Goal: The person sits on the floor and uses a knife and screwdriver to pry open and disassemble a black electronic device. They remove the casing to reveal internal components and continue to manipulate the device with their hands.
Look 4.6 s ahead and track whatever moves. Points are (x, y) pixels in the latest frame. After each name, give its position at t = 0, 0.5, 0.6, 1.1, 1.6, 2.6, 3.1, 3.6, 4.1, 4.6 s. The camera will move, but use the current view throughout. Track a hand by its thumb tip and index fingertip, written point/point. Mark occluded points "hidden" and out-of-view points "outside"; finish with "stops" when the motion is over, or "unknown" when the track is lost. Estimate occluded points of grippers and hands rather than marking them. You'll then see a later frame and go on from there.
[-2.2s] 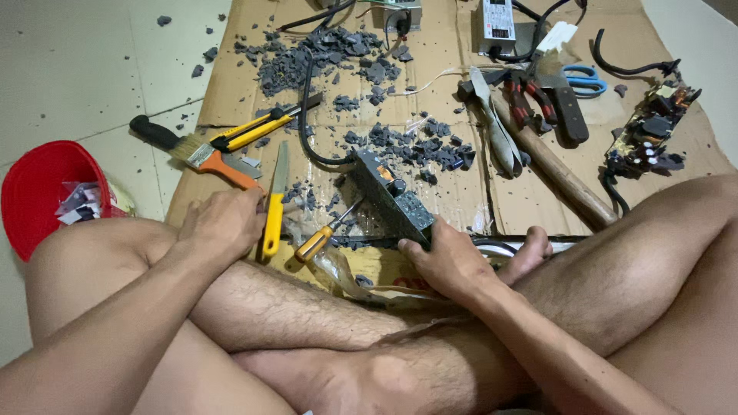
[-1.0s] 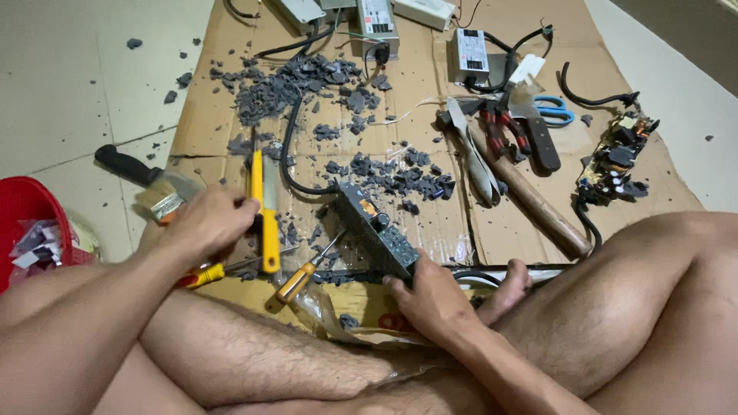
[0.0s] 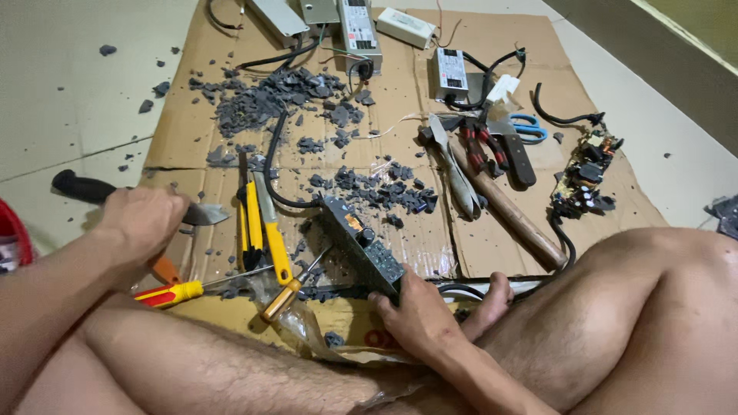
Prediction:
black electronic device with cable: (362, 248) (361, 244) (361, 242) (373, 269) (371, 260) (367, 244) (366, 245) (363, 243) (362, 249) (369, 249)
large knife with black handle: (138, 201) (211, 151) (211, 115) (337, 372) (373, 329) (308, 334) (387, 287) (348, 316) (305, 392) (302, 358)
left hand: (166, 217)/(169, 220) (193, 157)/(192, 160) (188, 124)/(192, 116) (349, 275)/(339, 271) (350, 295)/(341, 299) (359, 267)/(347, 283) (355, 274)/(351, 263) (354, 273)/(344, 287) (348, 288)/(336, 336) (353, 277)/(338, 302)
right hand: (374, 294)/(391, 287) (366, 285)/(398, 268) (369, 277)/(390, 274) (395, 271)/(384, 255) (385, 273)/(389, 259) (376, 291)/(394, 284) (372, 293)/(393, 284) (377, 293)/(390, 284) (369, 276)/(387, 268) (366, 271)/(371, 250)

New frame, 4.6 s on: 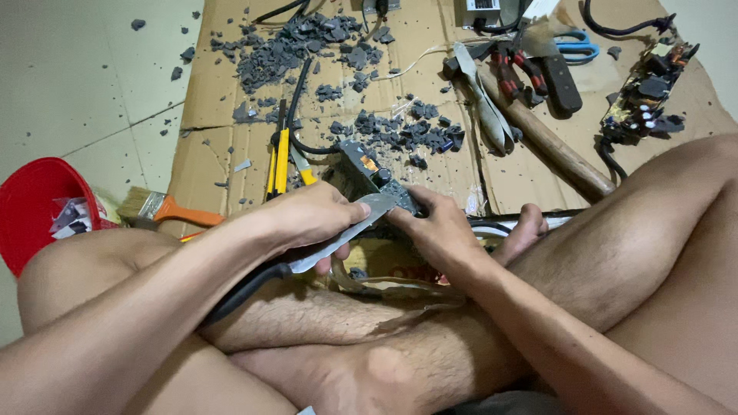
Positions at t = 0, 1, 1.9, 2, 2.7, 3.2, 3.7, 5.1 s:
black electronic device with cable: (385, 187) (388, 187) (391, 180) (385, 182) (390, 188) (393, 187) (390, 202) (386, 190)
large knife with black handle: (295, 261) (292, 232) (302, 232) (297, 233) (353, 206) (364, 202) (295, 263) (233, 209)
small screwdriver with amber handle: (305, 243) (305, 243) (305, 243) (305, 243) (305, 243) (305, 243) hidden (330, 219)
left hand: (364, 208)/(354, 236) (370, 203)/(344, 232) (376, 201)/(356, 231) (373, 203)/(357, 230) (370, 201)/(357, 223) (369, 189)/(358, 204) (363, 201)/(360, 229) (330, 243)/(329, 227)
right hand: (382, 207)/(389, 189) (393, 197)/(401, 194) (387, 198)/(404, 195) (388, 188)/(404, 192) (404, 203)/(411, 194) (402, 204)/(398, 197) (410, 201)/(406, 194) (400, 228)/(412, 195)

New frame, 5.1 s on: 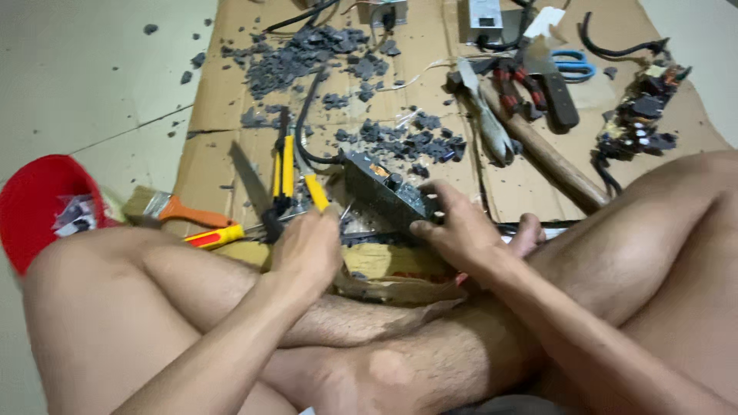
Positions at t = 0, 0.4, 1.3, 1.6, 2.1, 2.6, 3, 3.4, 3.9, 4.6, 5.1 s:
small screwdriver with amber handle: (338, 221) (356, 226) (377, 207) (384, 201) (383, 209) (365, 224) (382, 235) (392, 230) (388, 217) (386, 214) (386, 220)
left hand: (335, 246)/(334, 231) (364, 235)/(363, 231) (379, 221)/(380, 224) (380, 209)/(379, 220) (391, 233)/(390, 228) (377, 235)/(382, 231) (382, 243)/(390, 248) (383, 238)/(388, 259) (361, 227)/(356, 254) (359, 221)/(363, 241) (359, 219)/(365, 241)
right hand: (405, 233)/(417, 201) (412, 228)/(429, 220) (402, 210)/(416, 200) (406, 210)/(421, 203) (409, 210)/(423, 204) (396, 215)/(414, 212) (411, 235)/(425, 233) (408, 247)/(423, 238) (404, 244)/(420, 235) stops

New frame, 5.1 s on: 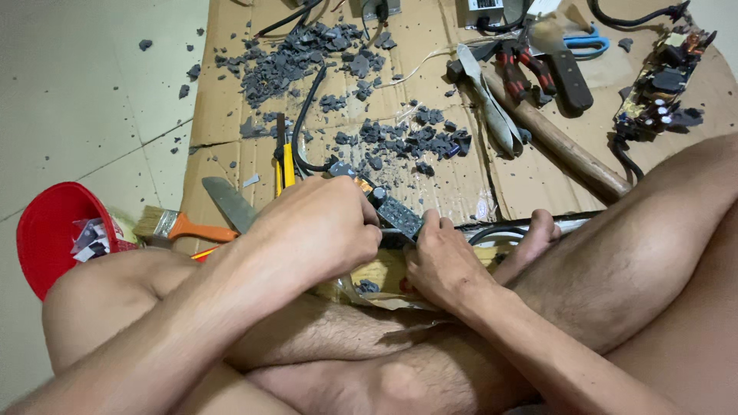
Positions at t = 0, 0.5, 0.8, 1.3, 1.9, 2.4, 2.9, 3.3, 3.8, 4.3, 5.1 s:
small screwdriver with amber handle: (384, 235) (385, 240) (385, 243) (381, 268) (352, 225) (368, 220) (366, 218) (371, 220) (377, 221) (370, 228) (370, 214)
left hand: (356, 236)/(365, 257) (376, 259)/(372, 252) (380, 256)/(395, 263) (388, 276)/(392, 275) (341, 244)/(352, 215) (340, 252)/(351, 250) (358, 231)/(364, 244) (366, 225)/(365, 232) (356, 256)/(369, 242) (351, 252)/(364, 240) (360, 247)/(373, 225)
right hand: (412, 251)/(424, 241) (428, 255)/(425, 238) (416, 253)/(429, 233) (420, 254)/(428, 242) (414, 247)/(424, 245) (412, 251)/(428, 236) (411, 253)/(428, 237) (423, 259)/(429, 239) (415, 246)/(428, 233) stops

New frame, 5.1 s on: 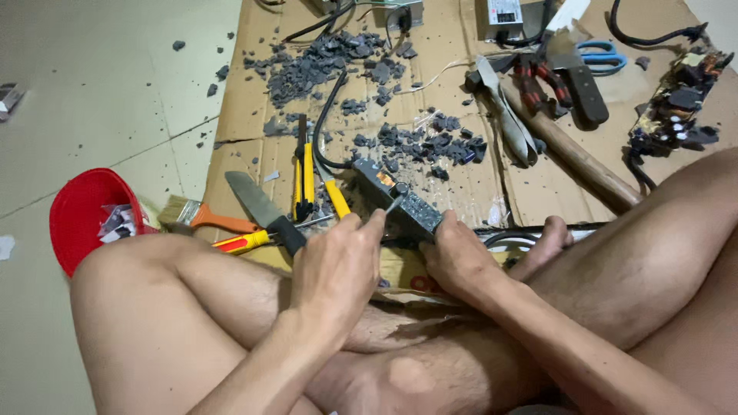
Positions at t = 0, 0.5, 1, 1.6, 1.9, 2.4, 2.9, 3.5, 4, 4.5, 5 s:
small screwdriver with amber handle: (386, 211) (396, 220) (380, 227) (413, 228) (394, 216) (397, 202) (422, 227) (420, 225) (422, 234) (414, 231) (360, 219)
left hand: (375, 242)/(388, 222) (368, 260)/(388, 233) (370, 246)/(371, 237) (409, 242)/(405, 258) (385, 230)/(377, 243) (389, 217)/(386, 235) (415, 244)/(406, 258) (413, 247)/(404, 258) (414, 254)/(406, 265) (403, 242)/(393, 262) (358, 232)/(361, 225)

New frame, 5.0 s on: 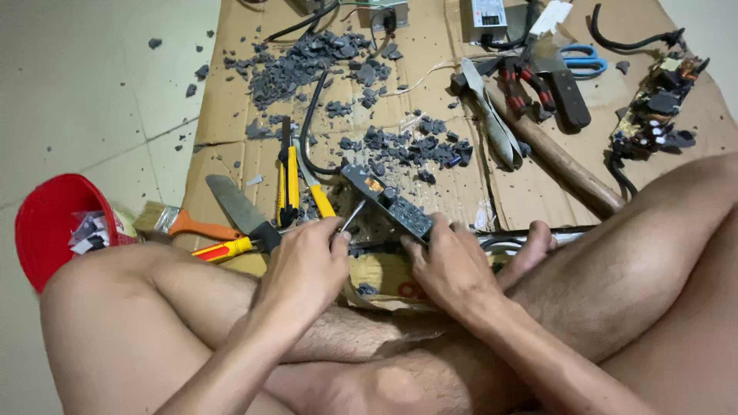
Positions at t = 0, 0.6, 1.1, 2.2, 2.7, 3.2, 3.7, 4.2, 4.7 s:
black electronic device with cable: (387, 205) (406, 200) (398, 201) (412, 219) (423, 210) (429, 210) (424, 209) (422, 214) (408, 212)
small screwdriver with amber handle: (345, 226) (382, 196) (361, 205) hidden (334, 199) (338, 232) (376, 208) (391, 210) hidden
left hand: (343, 240)/(346, 231) (376, 231)/(381, 208) (359, 233)/(361, 215) (388, 188)/(379, 195) (352, 213)/(352, 217) (327, 221)/(322, 228) (382, 230)/(385, 245) (390, 223)/(403, 225) (384, 225)/(385, 235)
right hand: (404, 248)/(431, 227) (404, 244)/(435, 234) (402, 250)/(430, 237) (407, 240)/(453, 195) (387, 214)/(418, 217) (402, 218)/(446, 214) (392, 218)/(440, 197) (395, 228)/(437, 202) (386, 234)/(427, 208)

